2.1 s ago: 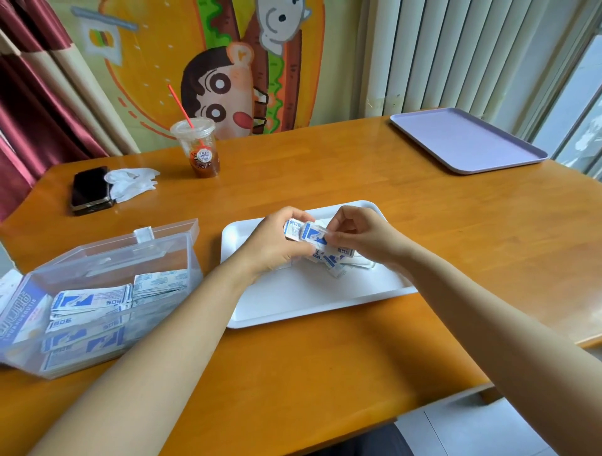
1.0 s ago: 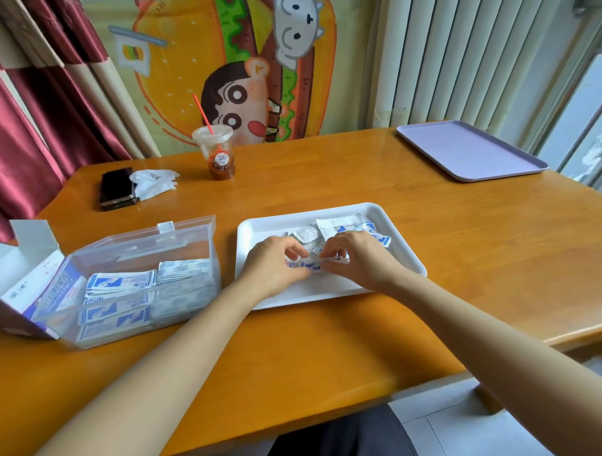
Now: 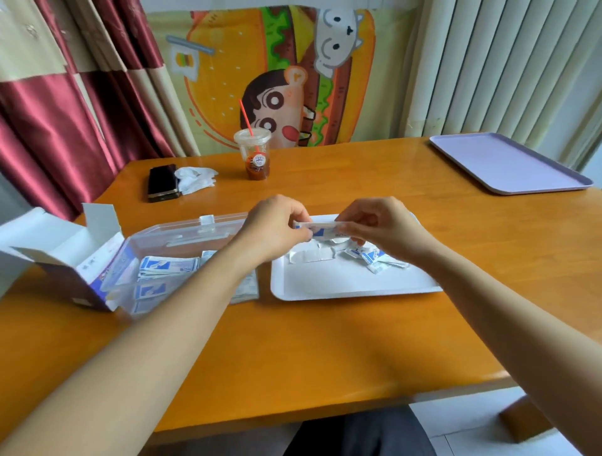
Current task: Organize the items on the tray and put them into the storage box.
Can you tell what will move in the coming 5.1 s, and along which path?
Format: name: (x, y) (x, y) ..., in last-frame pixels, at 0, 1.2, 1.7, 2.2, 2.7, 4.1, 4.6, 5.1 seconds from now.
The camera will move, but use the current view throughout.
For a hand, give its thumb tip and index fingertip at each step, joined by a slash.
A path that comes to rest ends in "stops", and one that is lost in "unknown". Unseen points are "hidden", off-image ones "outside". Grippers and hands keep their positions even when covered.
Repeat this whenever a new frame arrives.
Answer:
stack of blue-and-white bandages: (320, 229) (155, 268) (174, 264) (183, 265) (171, 263) stops
left hand: (312, 233)/(313, 234) (146, 257)/(153, 257) (157, 271)/(168, 272) (165, 268)/(176, 271) (207, 217)/(211, 220) (328, 252)/(322, 239) (330, 241)/(333, 224) (339, 228)/(341, 221)
right hand: (339, 228)/(339, 228) (165, 286)/(176, 282) (187, 269)/(188, 275) (203, 262)/(189, 269) (228, 214)/(223, 219) (343, 240)/(341, 230) (343, 237)/(334, 231) (344, 227)/(343, 244)

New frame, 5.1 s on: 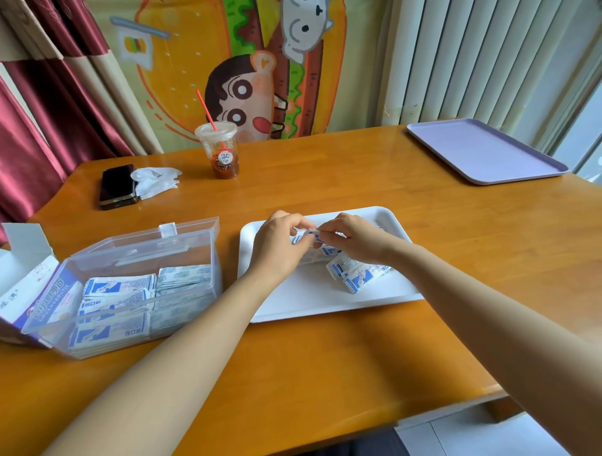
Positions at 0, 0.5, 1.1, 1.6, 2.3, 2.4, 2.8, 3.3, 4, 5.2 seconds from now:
stack of blue-and-white bandages: (310, 235) (316, 237) (318, 243) (305, 248) (300, 250) (302, 250) (299, 253) (300, 256) (317, 261) (320, 257)
single pale wrapped bandage: hidden hidden hidden (357, 233) (356, 211) (353, 219) (355, 223) (332, 241) hidden hidden
left hand: (312, 234)/(315, 225) (294, 225)/(293, 229) (300, 226)/(309, 240) (294, 240)/(297, 243) (291, 243)/(293, 243) (293, 243)/(296, 244) (287, 247)/(290, 248) (288, 252)/(290, 243) (304, 254)/(310, 250) (289, 246)/(303, 245)
right hand: (318, 233)/(318, 250) (323, 232)/(322, 232) (329, 239)/(327, 242) (368, 266)/(354, 245) (353, 214)/(353, 226) (351, 222)/(348, 225) (358, 226)/(355, 228) (357, 288)/(349, 271) (345, 270)/(344, 262) (347, 267)/(347, 253)

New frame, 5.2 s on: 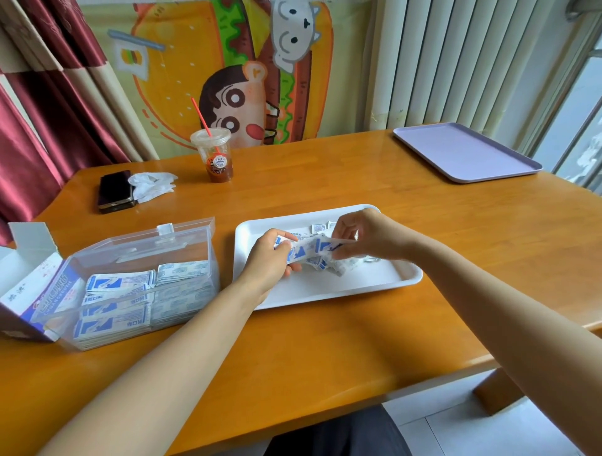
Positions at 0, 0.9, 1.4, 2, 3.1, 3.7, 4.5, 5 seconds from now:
stack of blue-and-white bandages: (310, 248) (302, 278) (304, 278) (207, 227) (137, 282) (114, 294) stops
stack of pale patterned bandages: hidden hidden hidden hidden hidden (331, 262) (341, 253) (343, 253)
left hand: (282, 241)/(295, 239) (292, 282)/(294, 271) (292, 283)/(298, 279) (176, 230)/(194, 236) (109, 292)/(127, 291) (213, 211)/(219, 221) (322, 261)/(323, 252) (322, 252)/(321, 238)
right hand: (336, 258)/(336, 246) (311, 284)/(318, 270) (322, 284)/(320, 275) (224, 225)/(219, 221) (134, 296)/(139, 300) (243, 208)/(238, 218) (353, 260)/(332, 249) (348, 262)/(325, 247)

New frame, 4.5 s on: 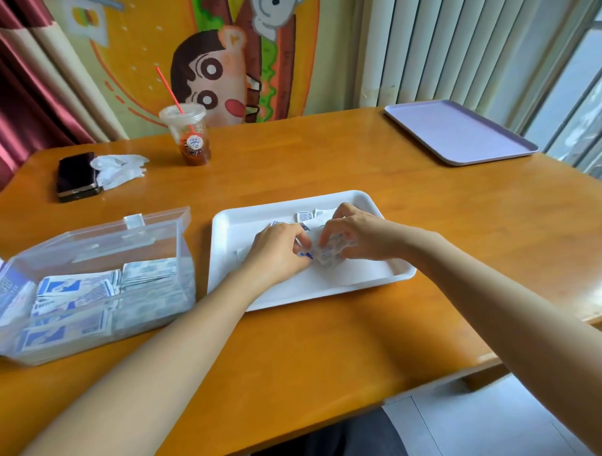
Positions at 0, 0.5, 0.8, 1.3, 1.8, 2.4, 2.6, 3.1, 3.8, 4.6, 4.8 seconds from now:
stack of pale patterned bandages: (329, 246) (331, 247) (332, 246) (339, 249) (335, 228) (298, 265) (297, 270) (297, 268) (142, 239) (162, 266) (164, 265)
left hand: (309, 255)/(310, 245) (308, 244)/(308, 228) (296, 223)/(303, 227) (313, 236)/(310, 229) (294, 209)/(297, 217) (288, 265)/(287, 269) (286, 271)/(284, 261) (285, 272)/(289, 272) (138, 231)/(141, 232) (156, 269)/(163, 265) (155, 273)/(162, 270)
right hand: (343, 253)/(319, 240) (337, 255)/(312, 239) (337, 256)/(314, 239) (337, 256)/(333, 239) (339, 234)/(340, 225) (299, 273)/(297, 255) (312, 277)/(308, 261) (316, 268)/(312, 264) (163, 230)/(164, 226) (162, 233)/(157, 234) (163, 235)/(160, 236)

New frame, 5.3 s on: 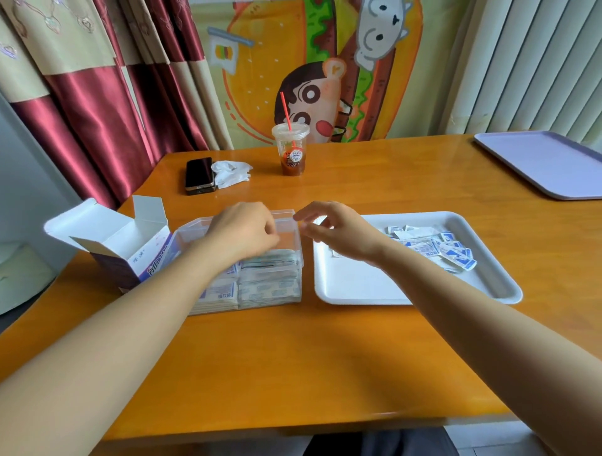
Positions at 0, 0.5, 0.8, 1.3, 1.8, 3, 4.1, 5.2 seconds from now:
stack of blue-and-white bandages: hidden (404, 244) (402, 250) (415, 237) (418, 238) (441, 233) (462, 238) (442, 247)
left hand: (278, 234)/(275, 242) (382, 248)/(385, 234) (377, 251)/(377, 237) (389, 231)/(392, 234) (380, 239)/(401, 232) (399, 243)/(392, 232) (431, 237)/(433, 235) (414, 248)/(419, 238)
right hand: (300, 223)/(295, 220) (411, 249)/(404, 240) (409, 261)/(405, 249) (419, 238)/(410, 233) (413, 239)/(409, 239) (442, 234)/(436, 231) (460, 237)/(457, 234) (443, 255)/(438, 248)

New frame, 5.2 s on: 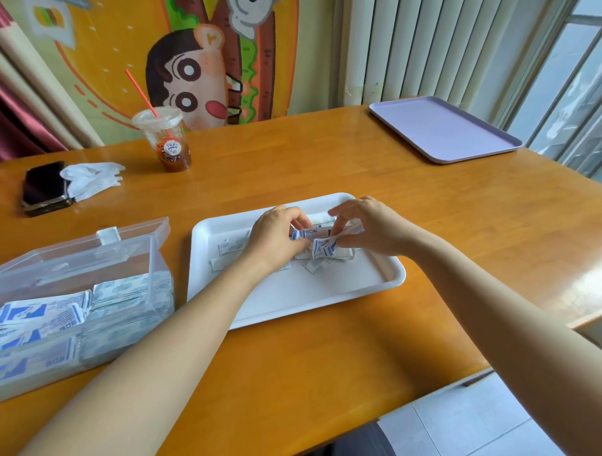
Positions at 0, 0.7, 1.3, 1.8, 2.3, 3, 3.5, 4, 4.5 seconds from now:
stack of blue-and-white bandages: (334, 235) (294, 262) (291, 269) (294, 270) (171, 241) outside (13, 333) (36, 322) (34, 322)
left hand: (307, 240)/(310, 229) (287, 269)/(280, 266) (283, 274)/(284, 264) (284, 272)/(290, 267) (165, 229)/(180, 238) outside/(12, 269) (21, 315)/(45, 301) (32, 321)/(56, 312) (76, 221)/(99, 225)
right hand: (335, 243)/(329, 237) (293, 268)/(295, 251) (312, 273)/(309, 267) (316, 274)/(312, 268) (215, 225)/(214, 220) (66, 286)/(50, 282) (67, 314)/(61, 309) (71, 318)/(80, 312) (117, 213)/(116, 219)

